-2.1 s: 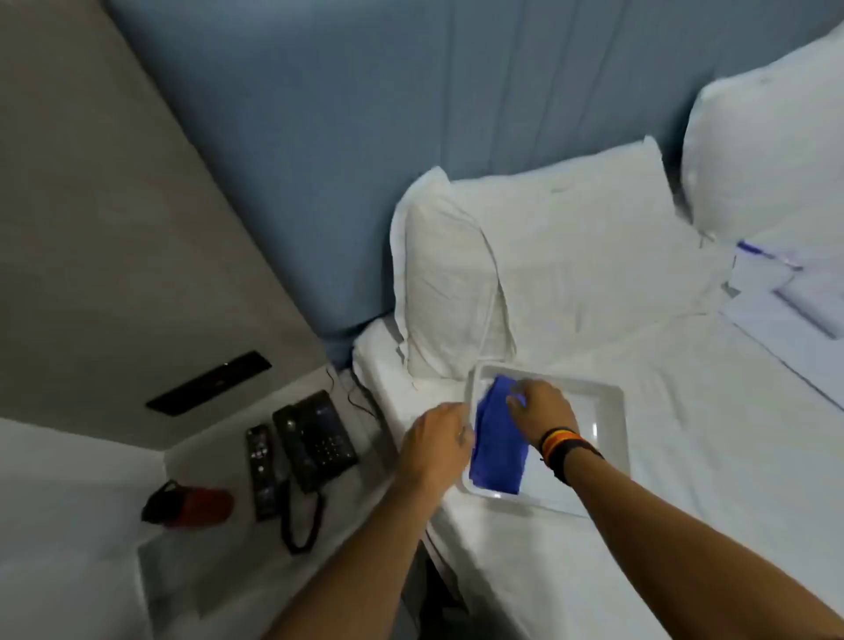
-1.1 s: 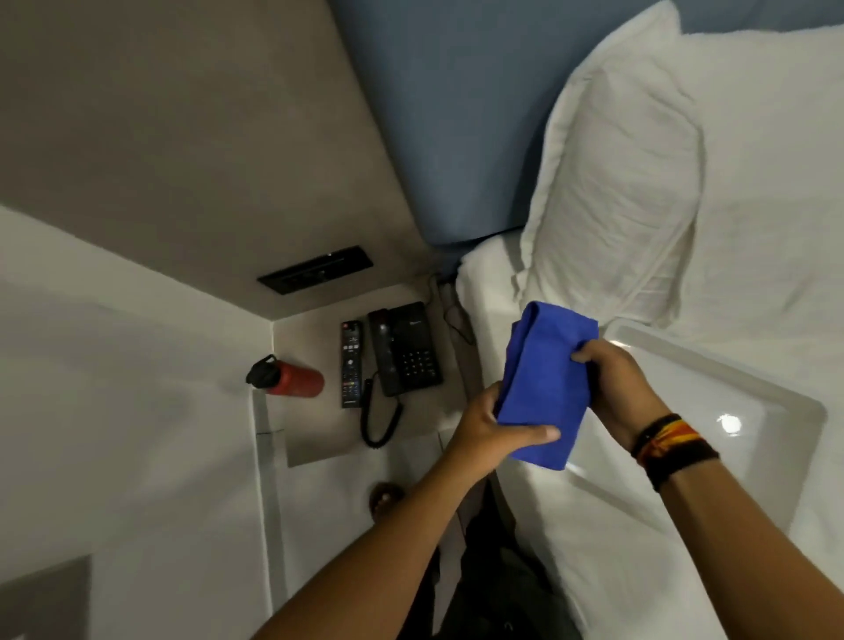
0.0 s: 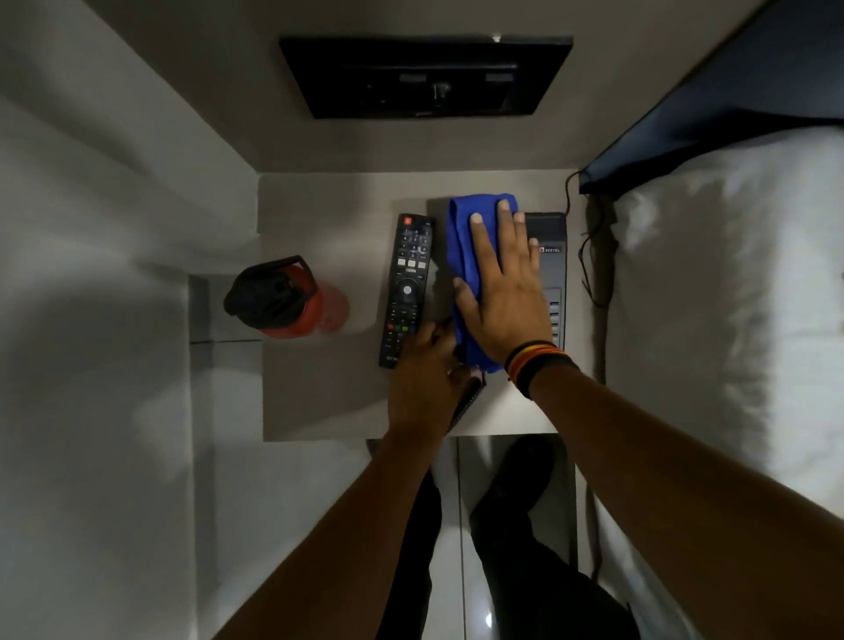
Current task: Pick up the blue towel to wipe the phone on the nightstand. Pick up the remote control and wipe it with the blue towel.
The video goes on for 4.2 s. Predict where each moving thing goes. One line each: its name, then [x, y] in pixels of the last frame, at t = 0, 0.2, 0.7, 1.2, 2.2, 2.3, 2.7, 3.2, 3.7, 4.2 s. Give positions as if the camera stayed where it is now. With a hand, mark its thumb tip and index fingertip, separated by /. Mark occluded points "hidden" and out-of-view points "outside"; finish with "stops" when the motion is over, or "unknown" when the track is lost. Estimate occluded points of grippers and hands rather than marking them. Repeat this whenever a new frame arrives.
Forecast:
blue towel: [472, 264] [478, 289] [549, 299] [534, 330] [462, 261] [448, 281] [477, 340] [453, 465] [431, 503] [410, 449]
black remote control: [406, 289] [406, 289] [406, 289] [406, 289] [438, 346] [430, 359] [400, 369] [419, 396] [414, 388] [407, 354]
left hand: [476, 366]/[463, 326] [463, 346]/[458, 323] [485, 326]/[468, 273] [495, 330]/[479, 268] [452, 430]/[443, 415] [454, 443]/[443, 436] [431, 467]/[418, 447] [448, 500]/[431, 497] [324, 469]/[448, 482] [302, 432]/[443, 439]
right hand: [455, 277]/[481, 219] [479, 313]/[484, 258] [573, 334]/[571, 273] [548, 398]/[519, 337] [496, 322]/[469, 236] [485, 365]/[449, 269] [527, 362]/[477, 277] [501, 456]/[430, 416] [487, 499]/[409, 452] [485, 478]/[407, 413]

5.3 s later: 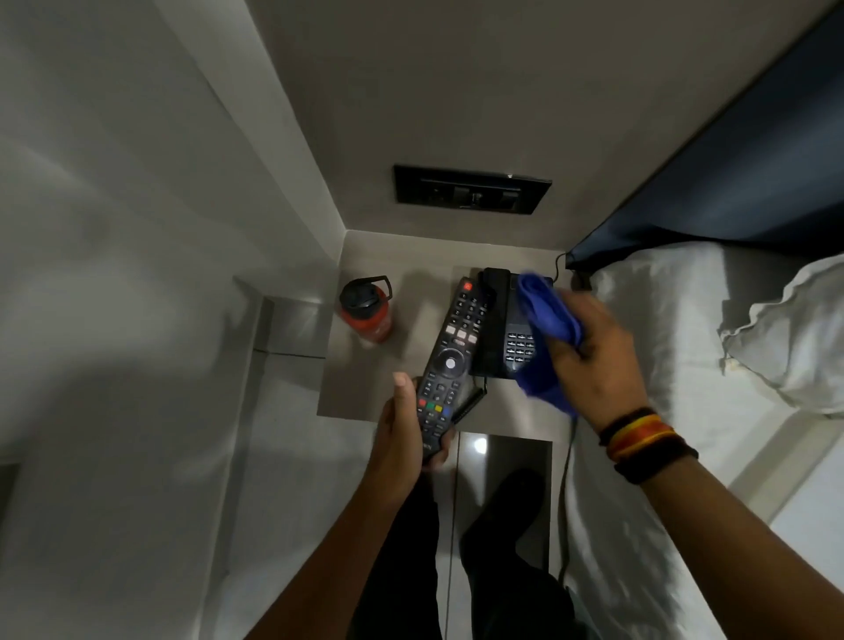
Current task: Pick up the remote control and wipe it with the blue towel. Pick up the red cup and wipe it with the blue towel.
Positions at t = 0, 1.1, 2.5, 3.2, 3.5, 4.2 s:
blue towel: [546, 337] [500, 265] [463, 424] [504, 360] [510, 373] [393, 279]
black remote control: [450, 363] [448, 352] [446, 326] [432, 326] [422, 337] [422, 337]
red bottle with black lid: [365, 309] [365, 309] [365, 309] [365, 309] [365, 309] [371, 209]
left hand: [404, 369]/[450, 414] [396, 362]/[454, 405] [427, 332]/[454, 358] [424, 365]/[419, 364] [398, 332]/[332, 305] [382, 165]/[372, 186]
right hand: [552, 334]/[538, 295] [518, 290]/[501, 235] [482, 435]/[451, 404] [510, 357]/[498, 343] [512, 366]/[504, 350] [401, 323]/[365, 276]

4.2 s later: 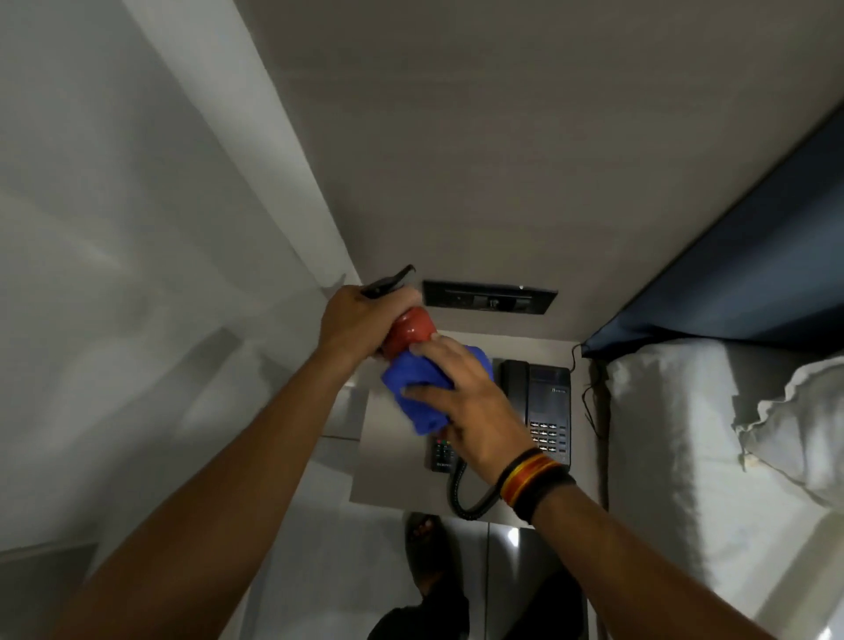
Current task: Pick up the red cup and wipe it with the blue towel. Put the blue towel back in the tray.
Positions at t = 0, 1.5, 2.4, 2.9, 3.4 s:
blue towel: [425, 387] [477, 503] [542, 445] outside outside
red bottle with black lid: [406, 326] [403, 382] [394, 402] stops
left hand: [416, 295]/[407, 308] [415, 331]/[400, 344] [435, 399]/[399, 354] outside/[805, 628] outside
right hand: [432, 424]/[402, 385] [481, 503]/[465, 479] [556, 448]/[551, 433] outside outside

